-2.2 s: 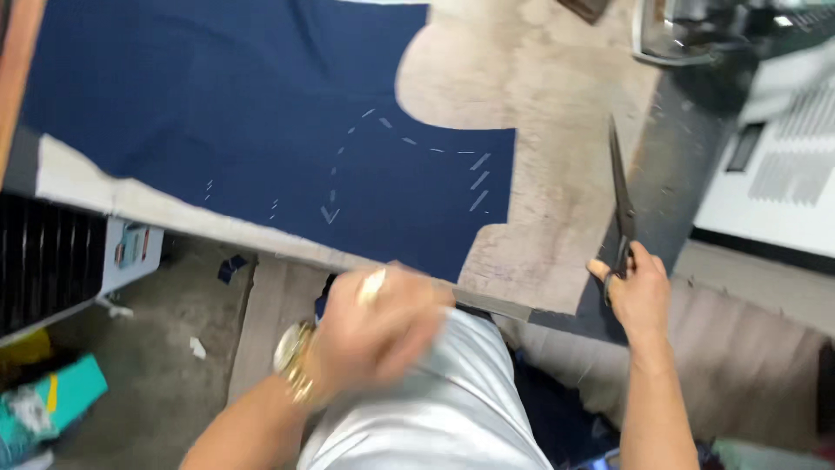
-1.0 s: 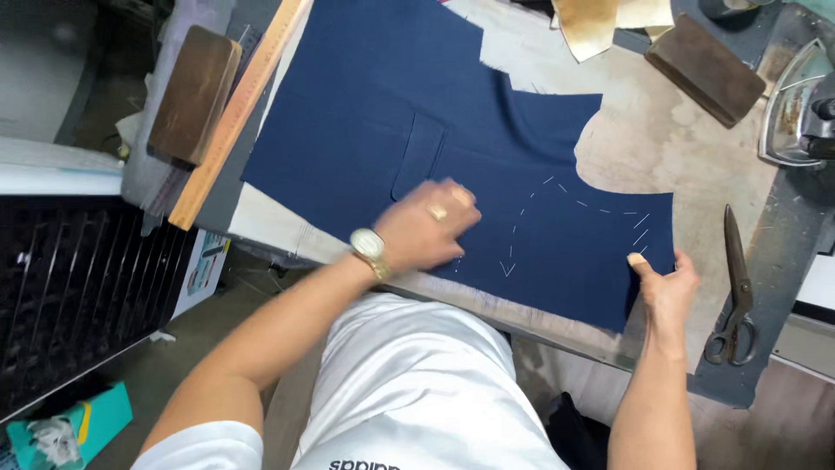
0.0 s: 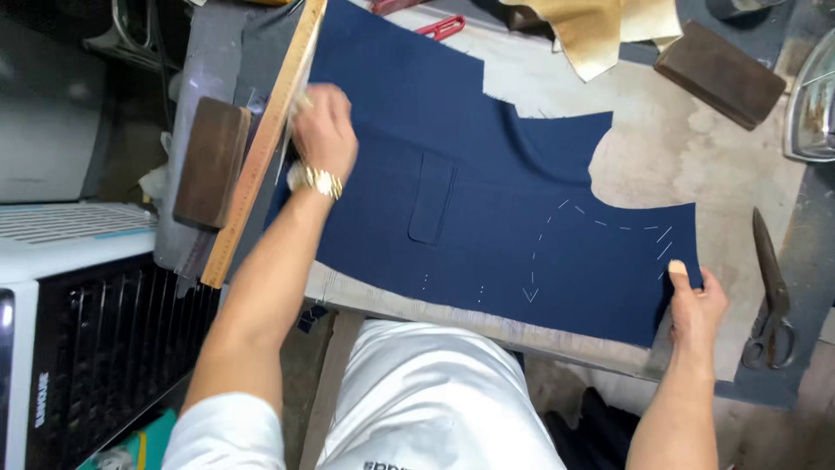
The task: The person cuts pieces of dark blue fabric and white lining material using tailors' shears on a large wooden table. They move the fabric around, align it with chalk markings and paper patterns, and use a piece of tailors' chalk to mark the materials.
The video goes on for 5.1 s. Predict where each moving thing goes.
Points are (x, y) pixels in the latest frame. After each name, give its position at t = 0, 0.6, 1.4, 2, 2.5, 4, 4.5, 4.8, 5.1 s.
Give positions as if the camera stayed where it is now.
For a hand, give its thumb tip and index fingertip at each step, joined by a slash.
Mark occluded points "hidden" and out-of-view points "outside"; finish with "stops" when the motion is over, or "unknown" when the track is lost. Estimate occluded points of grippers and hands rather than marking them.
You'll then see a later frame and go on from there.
large black tailor's shears: (775, 294) (775, 294) (775, 294) (775, 294) hidden (690, 357) (655, 386) (645, 370) (635, 363)
navy jacket front panel with white interfacing: (476, 196) (473, 200) (467, 187) (500, 208) (449, 242) (503, 233) (501, 232) (493, 232) (491, 231)
left hand: (335, 99)/(344, 105) outside/(279, 7) (463, 287)/(472, 264) (469, 315)/(490, 268) (196, 106)/(208, 93) (576, 303)/(575, 295) (593, 292)/(590, 285) (571, 299)/(569, 296) (582, 309)/(583, 314)
right hand: (675, 263)/(693, 266) (675, 263)/(691, 270) (674, 286)/(698, 276) (737, 303)/(725, 284) outside (704, 404)/(684, 392) (705, 436)/(660, 432) (677, 410)/(658, 416) (656, 405)/(648, 409)

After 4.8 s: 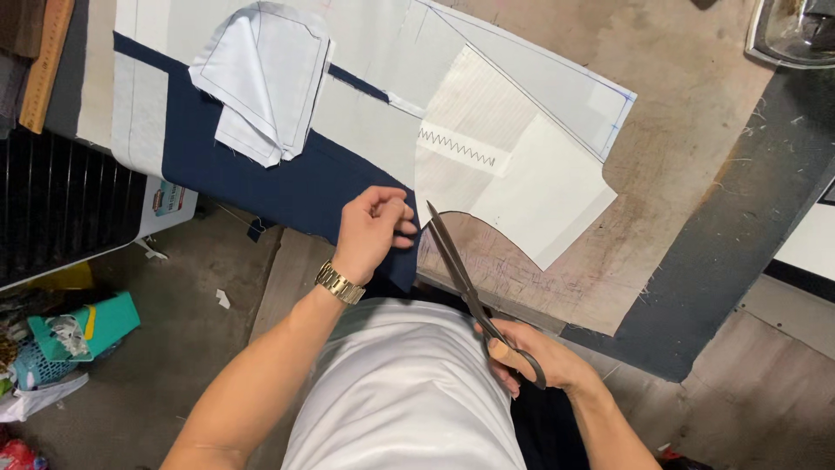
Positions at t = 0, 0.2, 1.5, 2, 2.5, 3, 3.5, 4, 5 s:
large black tailor's shears: (468, 294) (465, 287) (442, 278) (436, 275) (648, 277) (692, 252) stops
navy jacket front panel with white interfacing: (365, 124) (364, 123) (363, 116) (359, 115) (368, 120) (359, 113) (376, 116) (416, 122) (411, 131)
left hand: (402, 200)/(409, 200) (419, 216)/(424, 224) (423, 217)/(425, 223) (422, 219)/(426, 224) (235, 293)/(238, 298) (277, 157)/(277, 138) (315, 97)/(311, 67) (321, 121)/(319, 94) outside
right hand: (486, 341)/(477, 348) (474, 334)/(472, 340) (445, 320)/(436, 337) (435, 318)/(431, 332) (594, 307)/(602, 311) (641, 261)/(675, 249) (580, 200)/(597, 200) (624, 180)/(632, 183) (618, 194)/(616, 203)

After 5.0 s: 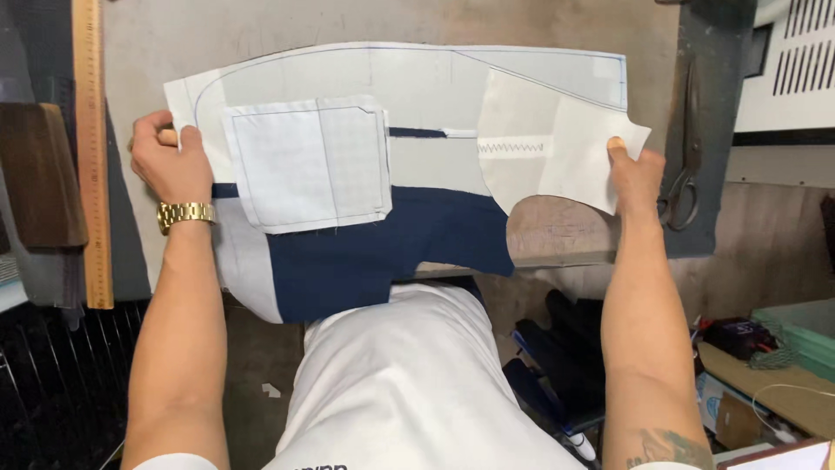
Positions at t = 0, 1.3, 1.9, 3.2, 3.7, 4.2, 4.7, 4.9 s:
navy jacket front panel with white interfacing: (411, 163) (500, 205) (533, 446) (547, 403) (614, 388) (586, 342) stops
dark satin lining panel with red piping: hidden (618, 355) (618, 355) (626, 371) (807, 365) (792, 317) (555, 178) (457, 115)
left hand: (185, 135)/(173, 120) (524, 184)/(511, 174) (619, 393)/(604, 389) (672, 393)/(668, 383) outside (744, 365)/(747, 369) (410, 200)/(391, 230) (272, 235)/(260, 261)
right hand: (612, 142)/(611, 149) outside/(825, 366) outside outside outside (803, 401)/(758, 380) (708, 218)/(681, 219) (716, 137)/(736, 121)

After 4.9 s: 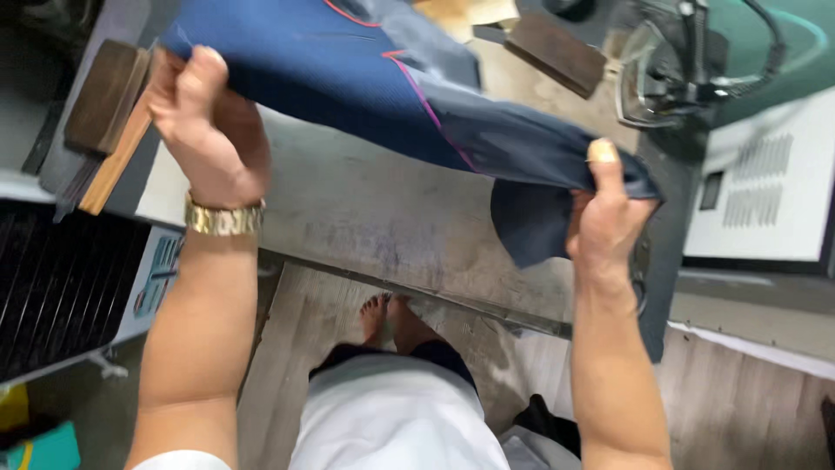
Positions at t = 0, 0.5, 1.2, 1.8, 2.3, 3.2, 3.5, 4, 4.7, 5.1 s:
dark satin lining panel with red piping: (417, 98) (469, 113) (428, 120) (483, 18) (427, 131) (409, 168) (412, 173) (406, 167) (411, 168) (403, 163)
left hand: (230, 60)/(212, 71) (327, 152)/(328, 165) (248, 68)/(250, 64) outside (253, 132)/(236, 125) (234, 173)/(233, 163) (230, 180)/(230, 176) (234, 174)/(234, 172) (231, 173)/(232, 173) (184, 140)/(192, 135)
right hand: (599, 147)/(617, 141) (579, 167)/(576, 176) (444, 192)/(391, 182) (727, 61)/(714, 55) (542, 229)/(547, 235) (368, 248)/(370, 240) (305, 267)/(305, 253) (298, 259)/(314, 258) (291, 274)/(311, 286) (317, 240)/(322, 230)

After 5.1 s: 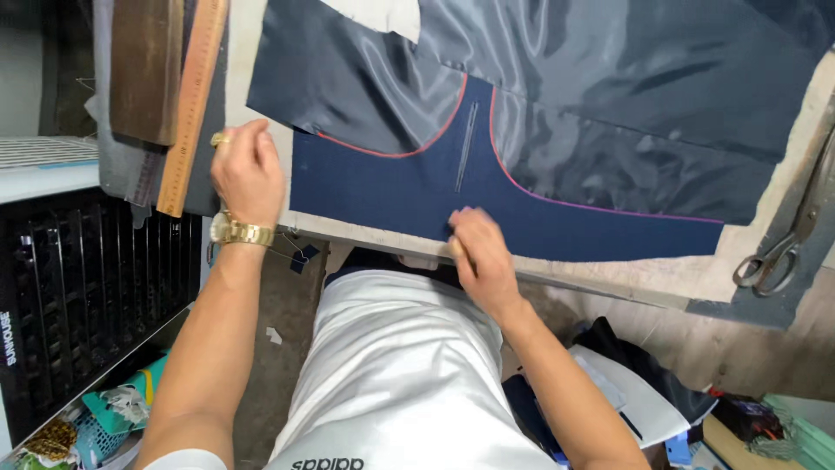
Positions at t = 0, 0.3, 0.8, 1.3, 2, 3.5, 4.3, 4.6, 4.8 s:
dark satin lining panel with red piping: (522, 124) (524, 120) (536, 103) (543, 96) (583, 74) (544, 107) (569, 102) (532, 114) (535, 113)
left hand: (269, 136)/(275, 127) (376, 163)/(372, 132) (452, 85)/(458, 66) (516, 37)/(522, 12) (520, 39)/(522, 17) (591, 127)/(601, 121) (522, 67)/(543, 39) (507, 35)/(515, 17) (468, 112)/(471, 99)
right hand: (443, 247)/(446, 235) (421, 228)/(422, 218) (529, 140)/(542, 130) outside (680, 86)/(713, 59) (572, 235)/(587, 228) (630, 153)/(640, 142) (533, 84)/(541, 63) (483, 142)/(488, 126)

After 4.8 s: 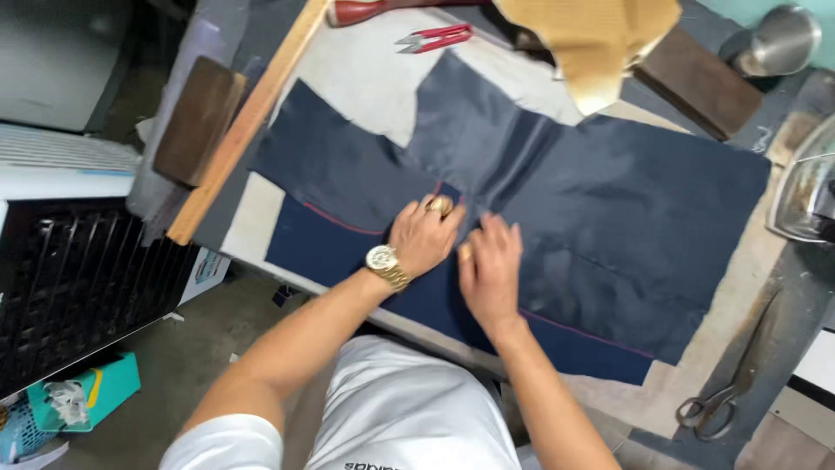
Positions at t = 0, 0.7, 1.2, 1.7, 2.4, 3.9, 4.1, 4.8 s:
dark satin lining panel with red piping: (509, 228) (505, 212) (490, 207) (481, 204) (464, 199) (482, 187) (487, 191) (532, 229)
left hand: (454, 215)/(459, 205) (286, 232)/(295, 224) (365, 297)/(368, 293) (335, 222)/(335, 194) (628, 226)/(641, 223) (632, 362)/(647, 369) (699, 310)/(718, 315) outside
right hand: (462, 242)/(469, 229) (370, 309)/(370, 302) (394, 322)/(394, 314) (555, 336)/(568, 324) (590, 302)/(595, 295) (573, 396)/(582, 387) (629, 412)/(630, 406) outside

